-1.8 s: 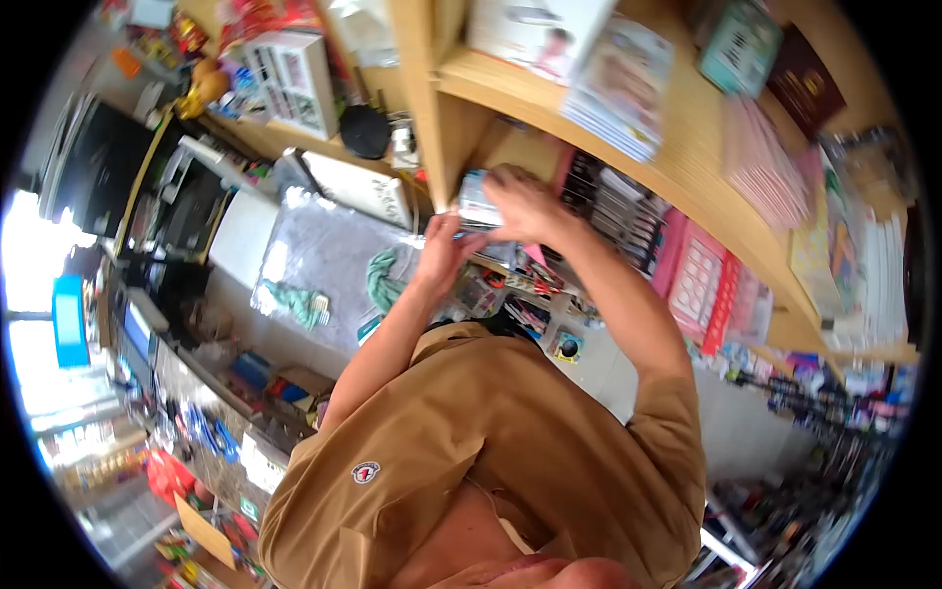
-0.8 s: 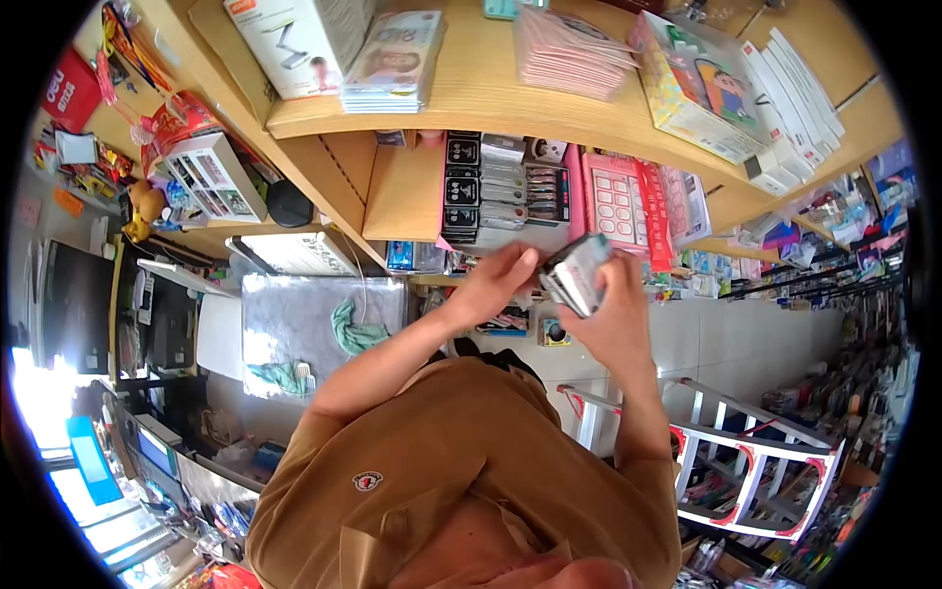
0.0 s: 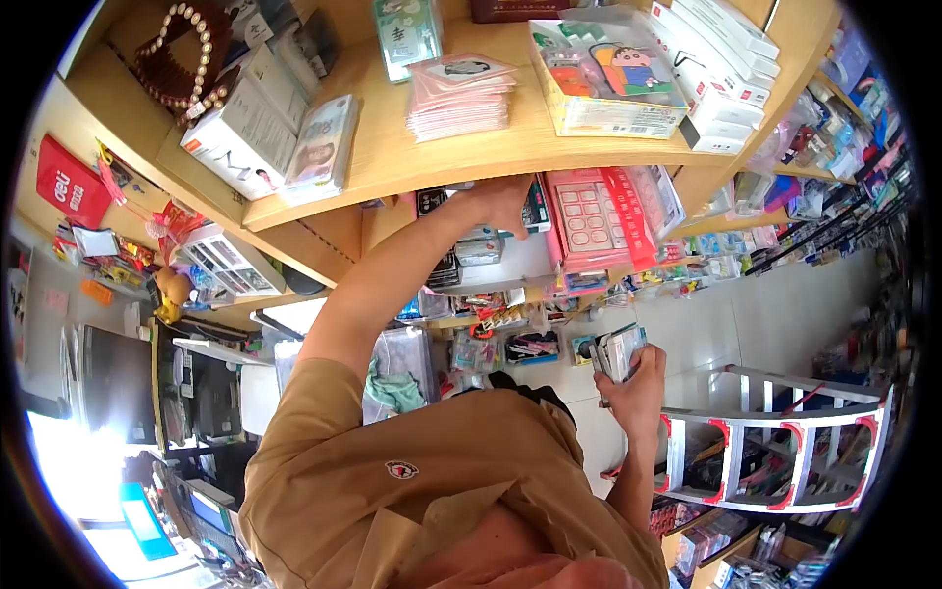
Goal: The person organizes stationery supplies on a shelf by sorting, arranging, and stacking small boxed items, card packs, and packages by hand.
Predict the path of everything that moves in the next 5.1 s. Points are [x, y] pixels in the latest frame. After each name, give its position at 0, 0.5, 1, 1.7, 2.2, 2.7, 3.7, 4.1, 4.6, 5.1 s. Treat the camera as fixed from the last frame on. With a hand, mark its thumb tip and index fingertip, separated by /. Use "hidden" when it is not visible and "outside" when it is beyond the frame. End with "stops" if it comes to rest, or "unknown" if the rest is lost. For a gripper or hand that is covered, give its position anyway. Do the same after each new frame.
stack of small plastic-wrapped card packs: [618, 352] [532, 241] [502, 187] [503, 187] [511, 264] stops
black and teal box of small tubes: [533, 208] [478, 258] [427, 330] [414, 341] [426, 340] [424, 348] [427, 348] [408, 298] [396, 269] [397, 259]
left hand: [520, 231]/[531, 167] [447, 301]/[466, 214] [400, 377]/[406, 291] [385, 386]/[393, 304] [398, 384]/[414, 300] [399, 389]/[412, 308] [408, 386]/[417, 308] [400, 335]/[387, 261] [398, 301]/[373, 240] [409, 290]/[379, 229]
right hand: [605, 378]/[637, 365] [528, 272]/[562, 243] [496, 210]/[527, 166] [499, 210]/[532, 184] [505, 284]/[536, 264] [504, 273]/[528, 253] [528, 282]/[532, 264] [531, 282]/[520, 246] stops

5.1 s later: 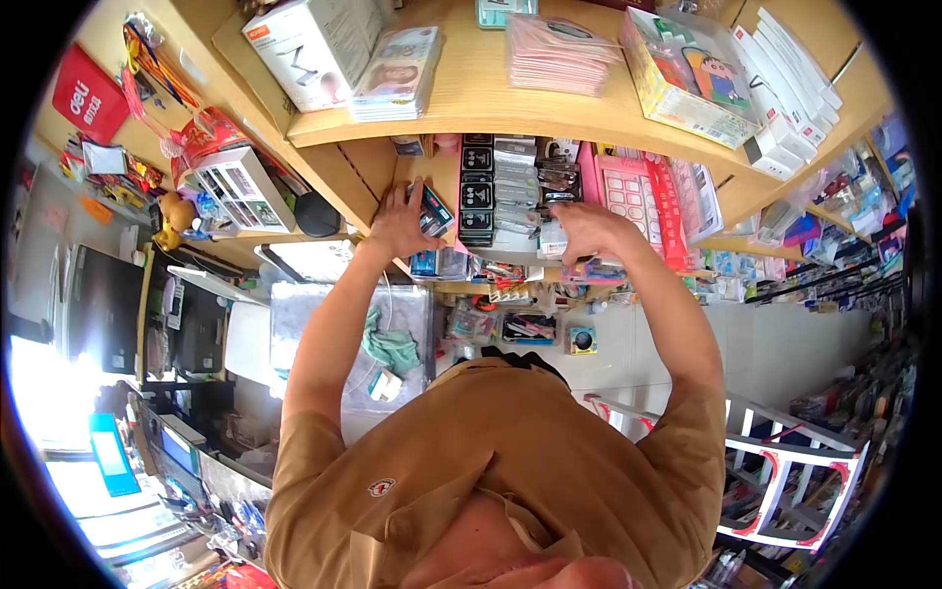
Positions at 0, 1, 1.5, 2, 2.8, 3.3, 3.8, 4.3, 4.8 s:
stack of small plastic-wrapped card packs: [552, 237] [553, 239] [562, 223] [607, 199] [570, 217] [554, 229] stops
left hand: [438, 244]/[418, 176] [522, 228]/[526, 214] [520, 229]/[524, 210] [561, 237]/[558, 226] [544, 202]/[543, 206] [527, 237]/[530, 233] [525, 234]/[525, 232] [523, 220]/[530, 225] [541, 232]/[539, 232]
right hand: [572, 261]/[560, 220] [565, 262]/[546, 233] [577, 249]/[558, 217] [612, 228]/[600, 189] [581, 244]/[565, 199] [567, 252]/[546, 212] [568, 252]/[545, 217] [571, 248]/[552, 204] [573, 250]/[560, 212]

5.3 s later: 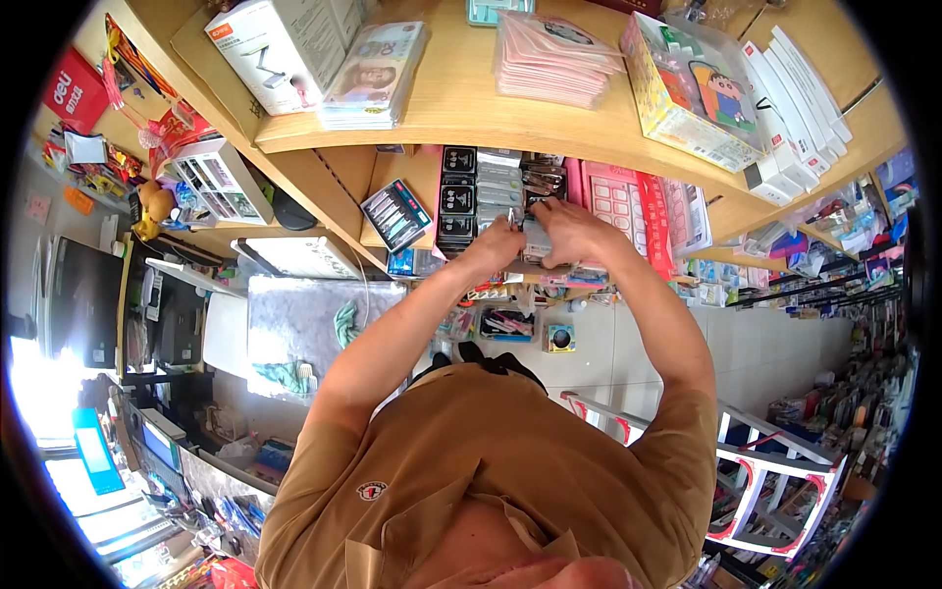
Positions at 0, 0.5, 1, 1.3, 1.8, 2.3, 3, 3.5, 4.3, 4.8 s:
left hand: [521, 241]/[518, 236] [528, 242]/[516, 238] [530, 247]/[511, 238] [530, 247]/[514, 244] [529, 247]/[516, 244] [526, 246]/[513, 246] [528, 257]/[511, 255] [516, 257]/[512, 252] stops
right hand: [555, 264]/[542, 214] [552, 265]/[537, 214] [557, 266]/[538, 218] [550, 245]/[534, 213] [552, 237]/[548, 230] [553, 217]/[548, 217] [522, 142]/[525, 127] [530, 152]/[526, 135] [531, 149]/[534, 148] [526, 139]/[530, 133]

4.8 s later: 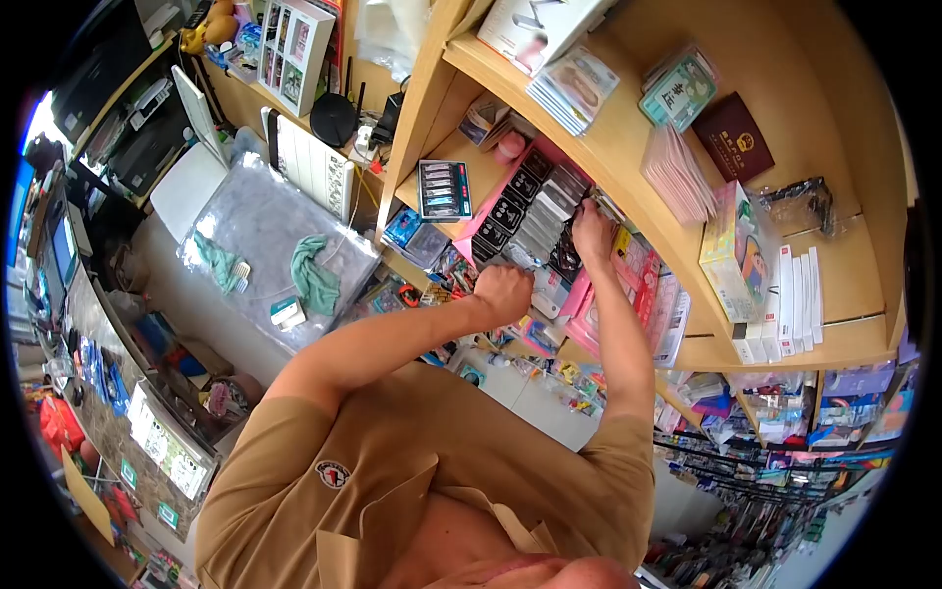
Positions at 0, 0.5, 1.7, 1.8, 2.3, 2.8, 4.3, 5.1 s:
stack of small plastic-wrapped card packs: [549, 293] [549, 293] [544, 290] [545, 288] [566, 275] [561, 280] [561, 279] [545, 285]
left hand: [522, 292]/[518, 286] [524, 292]/[519, 286] [526, 290]/[521, 279] [530, 289]/[520, 272] [537, 292]/[539, 282] [542, 306]/[548, 300] [541, 299]/[532, 290] [522, 285]/[523, 278]
right hand: [581, 205]/[585, 203] [569, 242]/[579, 239] [553, 311]/[558, 280] [554, 312]/[560, 278] [591, 276]/[598, 268] [586, 288]/[593, 281] [587, 286]/[591, 281] [562, 308]/[560, 301]

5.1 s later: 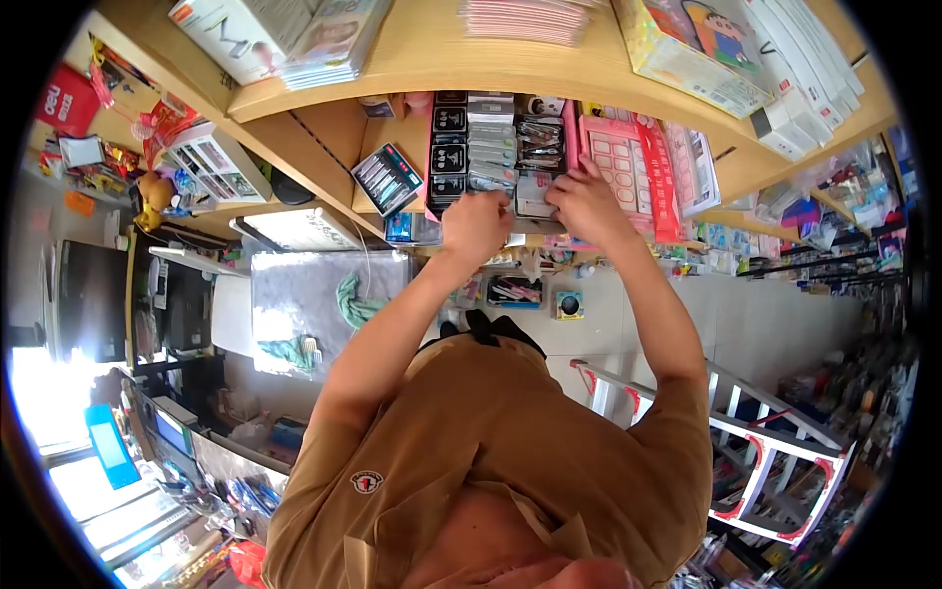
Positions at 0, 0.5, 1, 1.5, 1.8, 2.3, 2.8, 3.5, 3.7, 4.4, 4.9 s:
black and teal box of small tubes: [387, 178] [387, 178] [387, 178] [369, 173] [364, 176] [539, 116] [538, 134] stops
left hand: [505, 213]/[503, 206] [516, 208]/[511, 203] [511, 207]/[503, 211] [355, 214]/[376, 215] [342, 212]/[371, 206] [396, 224]/[433, 226] [413, 241]/[443, 248] [441, 243]/[467, 252] [447, 240]/[471, 251] [403, 232]/[428, 240] [401, 240]/[422, 245]
right hand: [562, 208]/[555, 202] [557, 219]/[551, 208] [550, 214]/[545, 197] [367, 191]/[377, 156] [360, 208]/[372, 157] [520, 118]/[562, 71] [522, 125]/[553, 95] [560, 169]/[558, 131] [561, 169]/[561, 137] [560, 122]/[562, 110] [553, 171]/[533, 99]

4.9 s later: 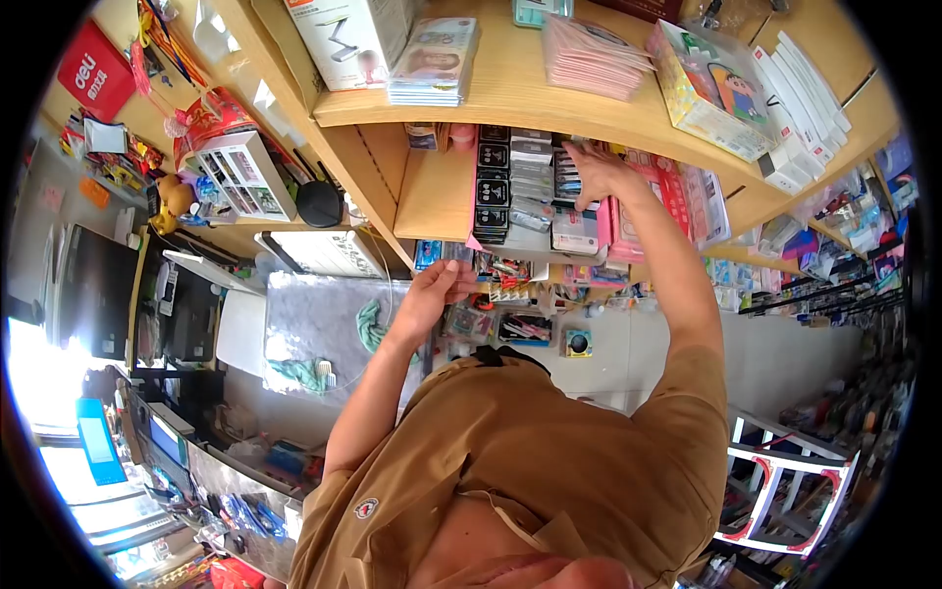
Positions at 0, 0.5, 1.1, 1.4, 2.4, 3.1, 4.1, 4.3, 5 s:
left hand: [452, 263]/[468, 270] [463, 267]/[471, 268] [461, 277]/[470, 278] [467, 281]/[474, 284] [494, 256]/[462, 226] [476, 264]/[452, 239] [511, 251]/[511, 249] [510, 258]/[510, 254] [527, 234]/[518, 244]
right hand: [585, 209]/[569, 143] [550, 219]/[553, 192] [548, 212]/[553, 200] [516, 241]/[524, 235] [494, 203]/[495, 192] [487, 202]/[485, 203] [564, 302]/[559, 292] [562, 296]/[558, 288] [580, 248]/[576, 251]

